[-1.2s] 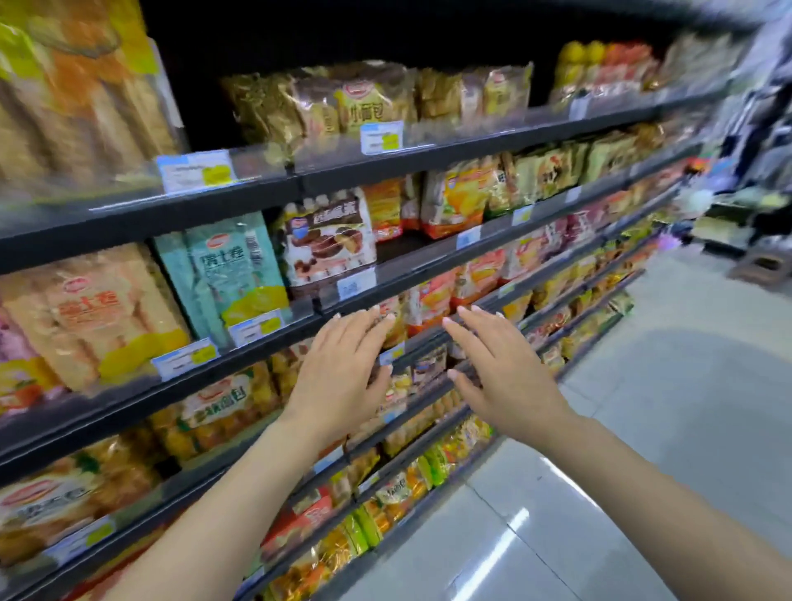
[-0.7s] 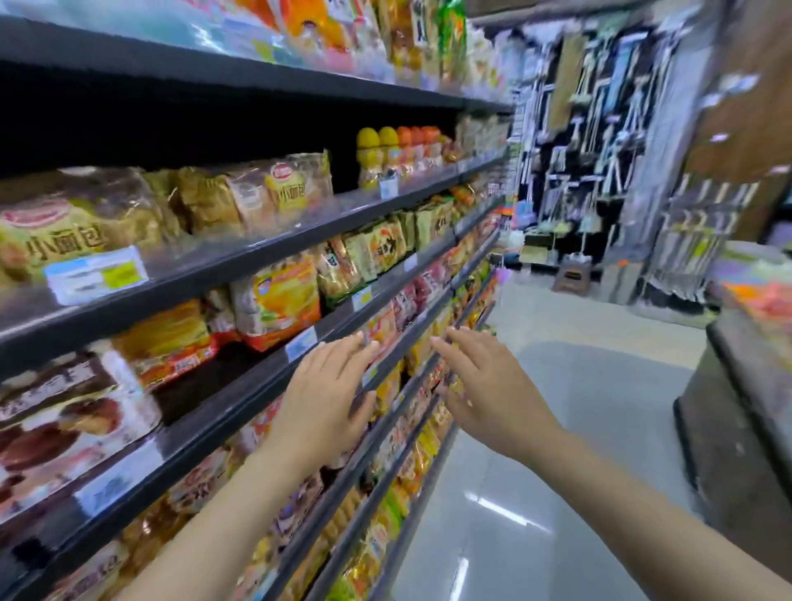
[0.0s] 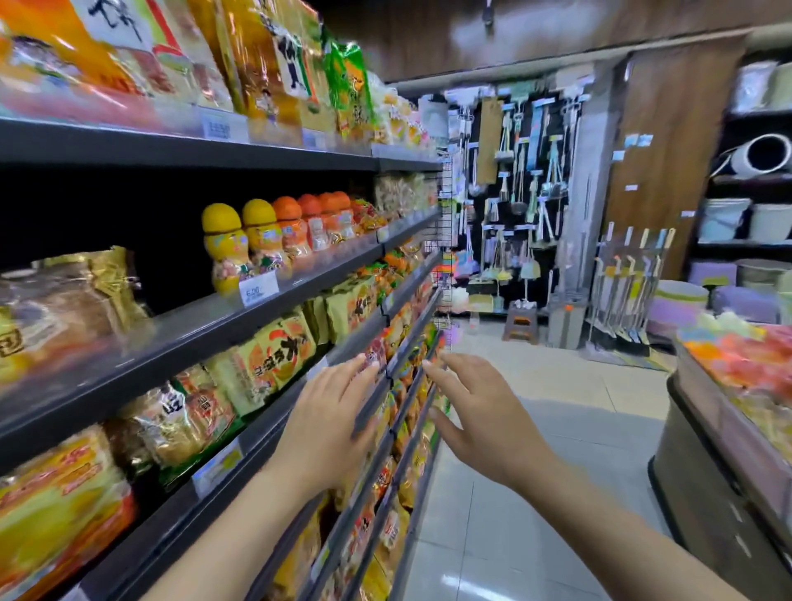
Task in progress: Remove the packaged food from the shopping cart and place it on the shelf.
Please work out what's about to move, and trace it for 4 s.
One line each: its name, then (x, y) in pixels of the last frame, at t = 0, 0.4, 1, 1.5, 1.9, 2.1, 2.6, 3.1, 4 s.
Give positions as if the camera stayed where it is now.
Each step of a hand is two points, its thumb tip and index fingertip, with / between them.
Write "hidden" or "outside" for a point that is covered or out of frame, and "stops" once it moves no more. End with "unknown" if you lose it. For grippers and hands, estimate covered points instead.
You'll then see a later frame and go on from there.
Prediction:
pale green rice cracker pack: (266, 359) (266, 359) (266, 359) (266, 359) (266, 359) (266, 359) (266, 359) (266, 359) (280, 351)
left hand: (376, 422)/(375, 366) (417, 346)/(406, 310) (385, 328)/(373, 303) (371, 321)/(356, 298) (374, 303)/(348, 291) (376, 299)/(346, 291) (377, 315)/(353, 302) (341, 342)/(310, 340) (300, 362)/(259, 344)
right hand: (433, 408)/(428, 365) (470, 335)/(463, 304) (434, 317)/(423, 296) (392, 302)/(382, 285) (376, 300)/(359, 290) (378, 297)/(360, 283) (383, 299)/(364, 292) (370, 318)/(343, 306) (318, 347)/(305, 319)

